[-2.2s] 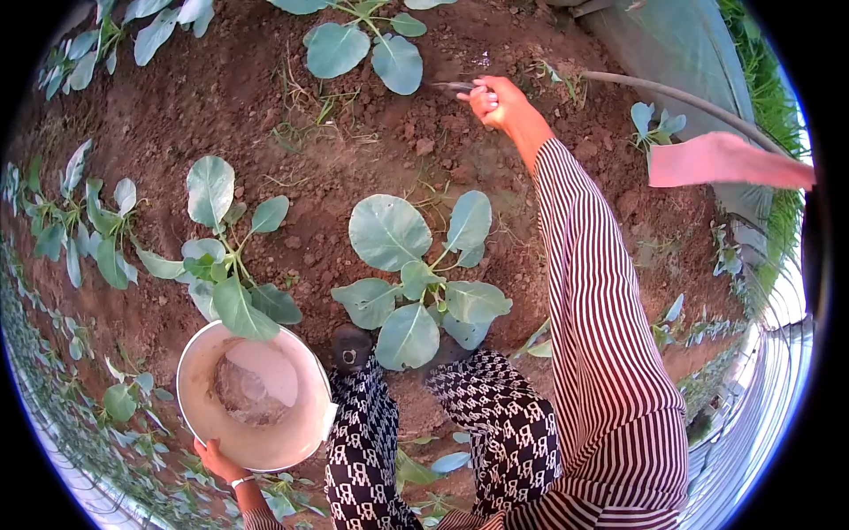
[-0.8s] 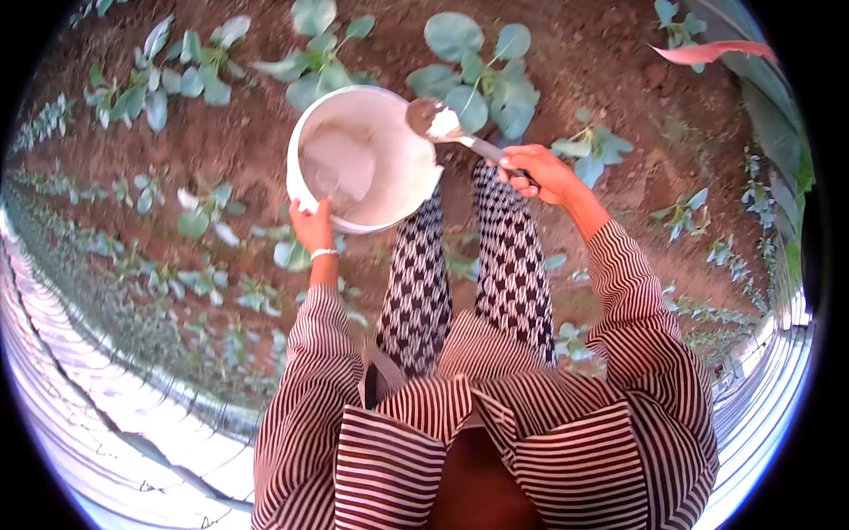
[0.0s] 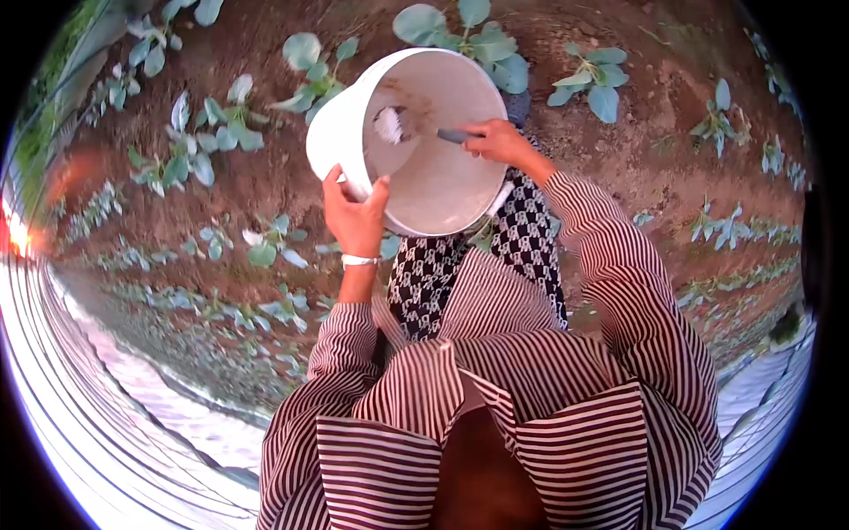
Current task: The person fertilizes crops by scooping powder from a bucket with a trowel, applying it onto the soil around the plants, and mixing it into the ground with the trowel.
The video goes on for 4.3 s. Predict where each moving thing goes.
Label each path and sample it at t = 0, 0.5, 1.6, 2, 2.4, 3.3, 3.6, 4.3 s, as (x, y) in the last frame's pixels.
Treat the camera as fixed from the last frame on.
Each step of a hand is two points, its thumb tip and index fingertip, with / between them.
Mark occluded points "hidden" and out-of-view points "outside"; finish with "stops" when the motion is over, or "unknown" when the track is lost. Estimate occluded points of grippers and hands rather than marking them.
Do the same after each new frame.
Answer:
white plastic bucket: (409, 142) (428, 113) (371, 156) (366, 164) (382, 172) (454, 115) (545, 169) (725, 241)
metal scoop with gray handle: (424, 131) (539, 124) hidden hidden (591, 73) (724, 163) (739, 165) (706, 164)
left hand: (380, 180)/(341, 168) (371, 147)/(346, 138) (345, 202)/(326, 199) (347, 215)/(332, 212) (362, 250)/(351, 247) (412, 206)/(385, 193) (526, 272)/(494, 264) (715, 258)/(679, 236)
right hand: (466, 147)/(457, 133) (570, 163)/(563, 143) (529, 91)/(532, 95) (524, 85)/(522, 88) (603, 106)/(603, 112) (729, 190)/(724, 192) (743, 190)/(738, 186) (734, 171)/(725, 158)

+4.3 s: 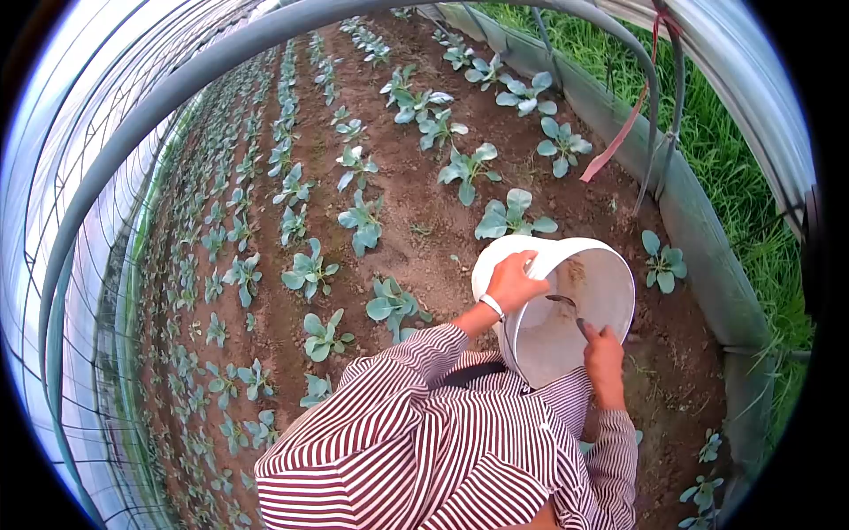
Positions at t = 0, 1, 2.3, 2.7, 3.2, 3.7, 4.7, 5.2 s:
white plastic bucket: (557, 307) (547, 348) (560, 351) (586, 367) (601, 374) (576, 348) (499, 341) (494, 339)
metal scoop with gray handle: (574, 315) (570, 361) (578, 351) (575, 349) (580, 351) (571, 358) (563, 377) (567, 373)
left hand: (546, 284)/(535, 254) (521, 345)/(498, 312) (519, 346)/(513, 310) (544, 359)/(554, 323) (572, 362)/(582, 328) (545, 335)/(547, 310) (480, 336)/(474, 326) (474, 334)/(465, 321)

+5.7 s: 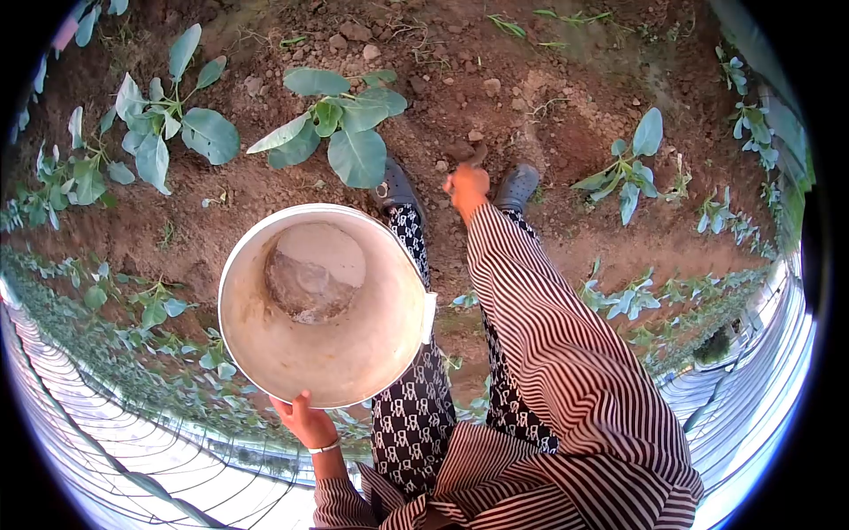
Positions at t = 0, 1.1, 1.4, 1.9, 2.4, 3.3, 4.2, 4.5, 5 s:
white plastic bucket: (324, 303) outside hidden (731, 476) (703, 440) (114, 357) hidden hidden hidden
metal scoop with gray handle: (471, 159) (598, 294) (672, 345) (699, 391) (690, 359) (763, 340) hidden hidden (564, 18)
right hand: (462, 165)/(458, 170) (575, 346)/(578, 326) (663, 377)/(650, 351) (686, 415)/(683, 388) (680, 389)/(677, 363) (750, 379)/(743, 353) unknown

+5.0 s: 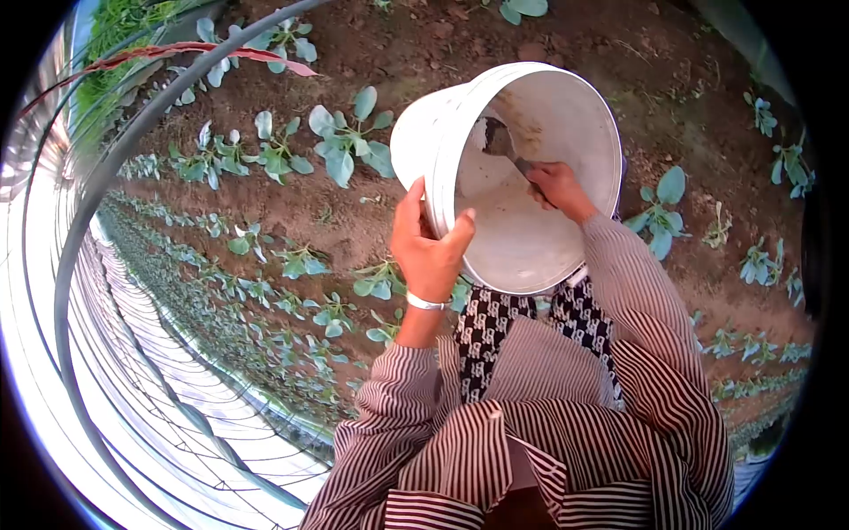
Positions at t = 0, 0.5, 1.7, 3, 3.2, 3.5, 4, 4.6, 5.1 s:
white plastic bucket: (507, 172) (442, 141) (436, 255) (539, 151) (546, 145) (538, 121) (492, 157) (459, 204) (452, 220)
metal scoop with gray handle: (511, 154) (495, 131) (445, 25) (527, 149) (539, 147) (583, 125) (599, 77) (616, 22) (635, 34)
left hand: (466, 214)/(426, 182) (410, 178)/(385, 177) (410, 305)/(402, 307) (518, 200)/(474, 175) (518, 183)/(483, 162) (504, 149)/(473, 141) (442, 195)/(425, 187) (427, 233)/(399, 240) (416, 270)/(402, 263)
right hand: (530, 173)/(524, 174) (536, 149)/(523, 140) (454, 17)/(450, 20) (542, 163)/(537, 162) (567, 161)/(557, 155) (618, 153)/(604, 138) (608, 86)/(605, 91) (612, 36)/(620, 32) (625, 47)/(637, 43)

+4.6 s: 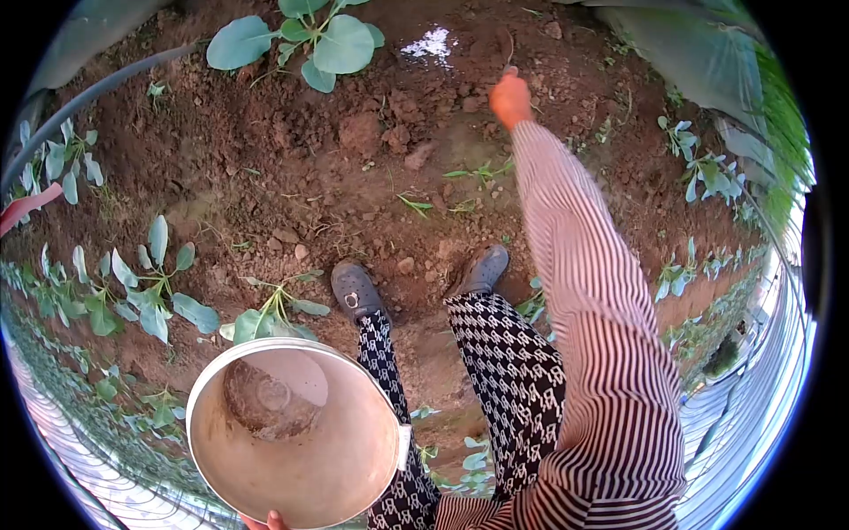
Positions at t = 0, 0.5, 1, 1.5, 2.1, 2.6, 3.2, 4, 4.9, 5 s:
white plastic bucket: (295, 429) (296, 426) (295, 420) (292, 418) (296, 419) (321, 457) (455, 486) (654, 442) (690, 451) (688, 452)
metal scoop with gray handle: (509, 60) (542, 77) (473, 76) (525, 13) (484, 57) (617, 270) (596, 391) (652, 448) (714, 399) (722, 408)
left hand: (270, 509)/(243, 498) (279, 510)/(260, 503) (273, 504)/(245, 491) (266, 504)/(246, 494) (281, 507)/(257, 493) outside/(248, 519) outside (652, 486)/(657, 476) (680, 489)/(682, 488) (678, 489)/(679, 488)
right hand: (501, 83)/(513, 74) (524, 99)/(543, 90) (460, 97)/(469, 104) (507, 44)/(524, 34) (497, 81)/(501, 55) (606, 314)/(619, 290) (588, 403)/(587, 401) (642, 459)/(640, 454) (705, 411)/(704, 406) (711, 420)/(709, 417)

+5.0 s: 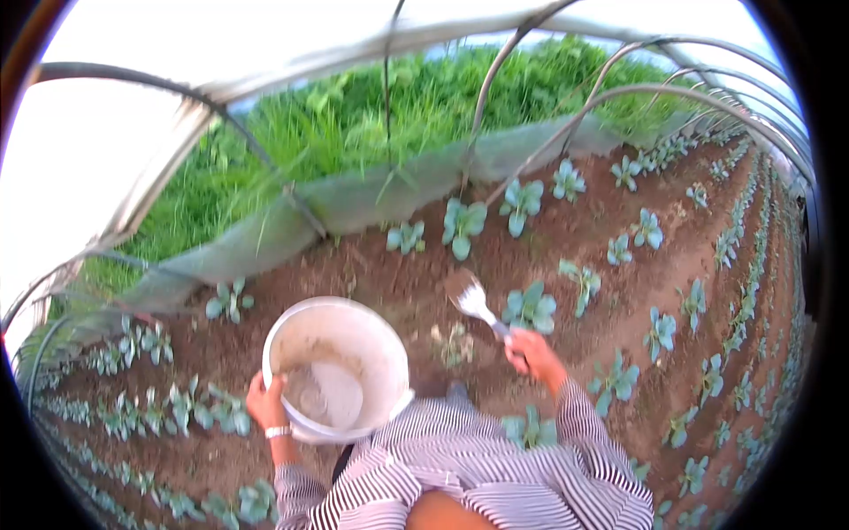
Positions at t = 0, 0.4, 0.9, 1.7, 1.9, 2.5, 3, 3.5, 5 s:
white plastic bucket: (336, 370) (328, 372) (345, 358) (339, 381) (328, 399) (298, 445) (292, 427) (312, 380) (387, 296)
metal scoop with gray handle: (486, 314) (353, 369) (346, 358) (381, 368) (414, 367) (434, 357) (425, 339) (366, 345) (418, 286)
left hand: (278, 380)/(269, 371) (288, 377)/(271, 365) (310, 371)/(284, 355) (296, 397)/(284, 394) (286, 418)/(279, 415) (265, 470)/(262, 469) (259, 448)/(258, 448) (279, 396)/(260, 393) (361, 300)/(345, 298)
right hand: (509, 343)/(504, 344) (378, 375)/(385, 380) (358, 371)/(363, 369) (411, 382)/(403, 376) (434, 380)/(429, 377) (442, 366)/(444, 369) (437, 351)/(438, 352) (396, 358)/(390, 354) (438, 296)/(432, 295)

